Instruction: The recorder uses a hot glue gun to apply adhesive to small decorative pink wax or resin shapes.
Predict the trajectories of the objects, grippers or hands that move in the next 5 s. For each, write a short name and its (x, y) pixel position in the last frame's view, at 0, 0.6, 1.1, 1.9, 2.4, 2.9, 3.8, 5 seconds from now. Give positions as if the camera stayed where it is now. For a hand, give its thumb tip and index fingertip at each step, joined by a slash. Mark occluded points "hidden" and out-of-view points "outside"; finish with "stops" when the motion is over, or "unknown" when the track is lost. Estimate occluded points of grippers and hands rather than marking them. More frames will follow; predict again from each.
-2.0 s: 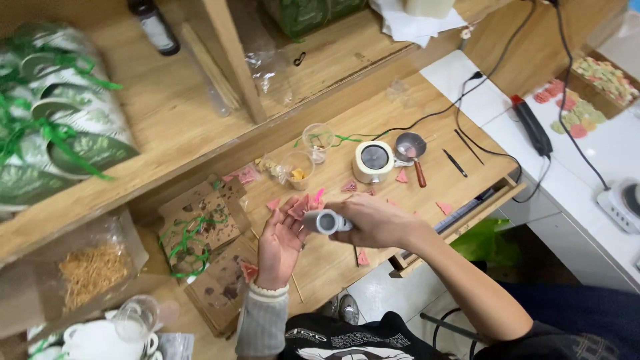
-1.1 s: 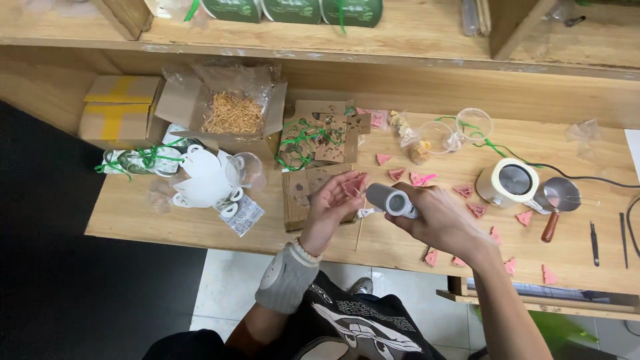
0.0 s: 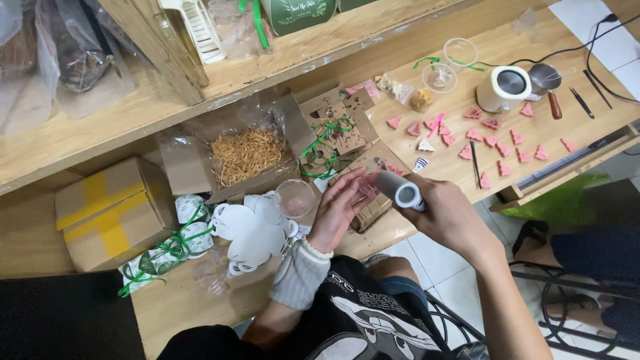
left hand: (354, 183)/(364, 170) (341, 177)/(352, 166) (359, 191)/(356, 166) stops
right hand: (400, 208)/(401, 190) (397, 207)/(398, 187) (394, 213)/(397, 192) (397, 212)/(408, 197) (399, 206)/(395, 173) (397, 206)/(399, 184) (396, 207)/(409, 195) (389, 213)/(395, 198)

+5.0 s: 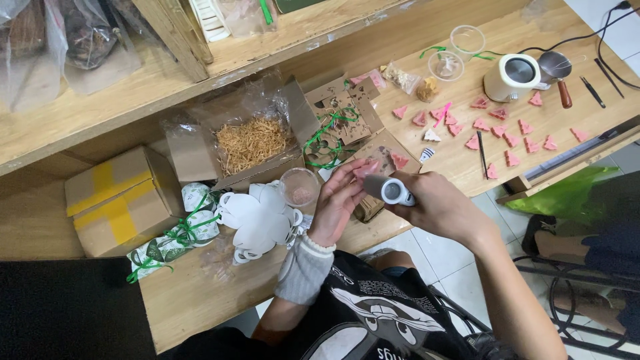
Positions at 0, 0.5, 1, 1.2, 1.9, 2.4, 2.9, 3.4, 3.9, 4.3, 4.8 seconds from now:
grey handheld glue/heat gun: (389, 190) (395, 192) (397, 185) (397, 180) (391, 188) (395, 187) (415, 179) (447, 166) (544, 144) (595, 144) (590, 128)
pink triangular wax piece in clear wrap: (365, 170) (366, 172) (363, 173) (363, 173) (357, 177) (365, 173) (375, 170) (380, 156) (385, 163) stops
dark pink triangular wax piece in clear wrap: (498, 114) (498, 114) (498, 114) (498, 114) (498, 114) (498, 114) (498, 114) (498, 114) (498, 114) (493, 118) (516, 119)
left hand: (358, 184)/(362, 161) (359, 184)/(363, 162) (357, 186)/(363, 163) (356, 185)/(362, 164) (350, 186)/(357, 165) (357, 180)/(363, 163) (383, 185)/(378, 165) (385, 170)/(371, 147) (475, 136)/(472, 123) (487, 133)/(479, 120) (510, 133)/(498, 122)
right hand: (388, 209)/(395, 194) (395, 211)/(399, 196) (397, 202)/(401, 183) (398, 198)/(396, 169) (390, 206)/(397, 189) (394, 204)/(399, 188) (412, 194)/(418, 183) (447, 181)/(451, 173) (544, 156)/(539, 143) (594, 153)/(584, 147) (587, 136)/(583, 131)

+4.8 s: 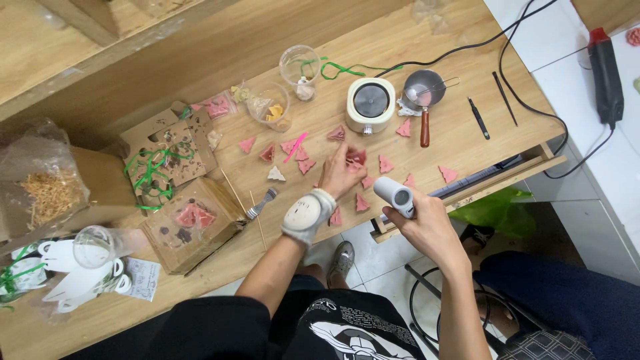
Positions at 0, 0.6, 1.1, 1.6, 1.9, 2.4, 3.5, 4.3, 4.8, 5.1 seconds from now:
grey handheld glue/heat gun: (396, 196) (356, 204) (340, 204) (336, 185) (340, 179) (334, 181) (350, 158) (290, 95) (307, 185) (326, 194)
dark pink triangular wax piece in clear wrap: (355, 158) (312, 185) (301, 182) (288, 173) (281, 174) (282, 176) (282, 171) (195, 204) (269, 186) (292, 186)
left hand: (363, 168)/(355, 152) (333, 192)/(324, 168) (318, 194)/(314, 167) (304, 187)/(305, 159) (292, 187)/(299, 159) (296, 190)/(304, 161) (306, 187)/(302, 159) (229, 207)/(215, 187) (294, 195)/(285, 170) (316, 197)/(311, 169)
right hand: (384, 209)/(392, 196) (346, 222)/(357, 208) (324, 224)/(328, 193) (321, 206)/(329, 187) (322, 197)/(330, 174) (306, 189)/(316, 172) (322, 171)/(331, 153) (275, 110)/(280, 103) (301, 204)/(308, 188) (319, 214)/(329, 197)

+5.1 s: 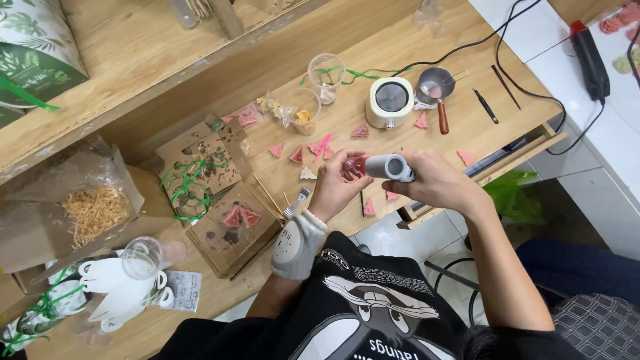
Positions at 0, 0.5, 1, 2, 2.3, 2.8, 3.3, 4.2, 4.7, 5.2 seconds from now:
grey handheld glue/heat gun: (390, 168) (366, 166) (345, 178) (354, 173) (358, 177) (323, 177) (273, 161) hidden hidden (128, 33)
dark pink triangular wax piece in clear wrap: (354, 166) (323, 175) (299, 195) (310, 198) (304, 203) (248, 243) (178, 295) (190, 252) (256, 229) (327, 196)
left hand: (371, 177)/(363, 152) (346, 180)/(333, 164) (324, 197)/(310, 179) (331, 201)/(317, 181) (326, 205)/(311, 185) (281, 233)/(261, 220) (220, 284)/(196, 277) (230, 238)/(209, 224) (288, 226)/(270, 207) (335, 207)/(328, 193)
right hand: (386, 186)/(390, 171) (360, 187)/(359, 171) (340, 200)/(344, 183) (360, 201)/(348, 187) (358, 192)/(341, 186) (308, 187)/(299, 182) (256, 181)/(273, 153) unknown

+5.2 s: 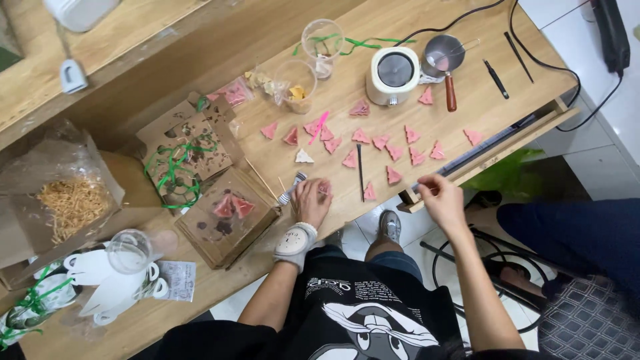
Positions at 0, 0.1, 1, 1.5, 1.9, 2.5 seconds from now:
dark pink triangular wax piece in clear wrap: (323, 188) (325, 183) (351, 179) stops
pink tree-shaped wax piece: (369, 193) (369, 193) (386, 178) (364, 186) (374, 189) (384, 185)
pink tree-shaped wax piece: (393, 176) (393, 176) (404, 170) (378, 180) (387, 182) (396, 178)
pink tree-shaped wax piece: (437, 152) (437, 152) (437, 152) (437, 152) (436, 157) (417, 175)
left hand: (331, 196)/(324, 181) (331, 196)/(322, 179) (392, 161)/(390, 161) (364, 165)/(373, 164) (367, 163)/(384, 162) (387, 160)/(401, 158)
right hand: (420, 187)/(421, 180) (405, 185)/(410, 174) (411, 179)/(418, 160) (431, 168)/(438, 142) (438, 164)/(437, 146) (418, 178)/(415, 149)

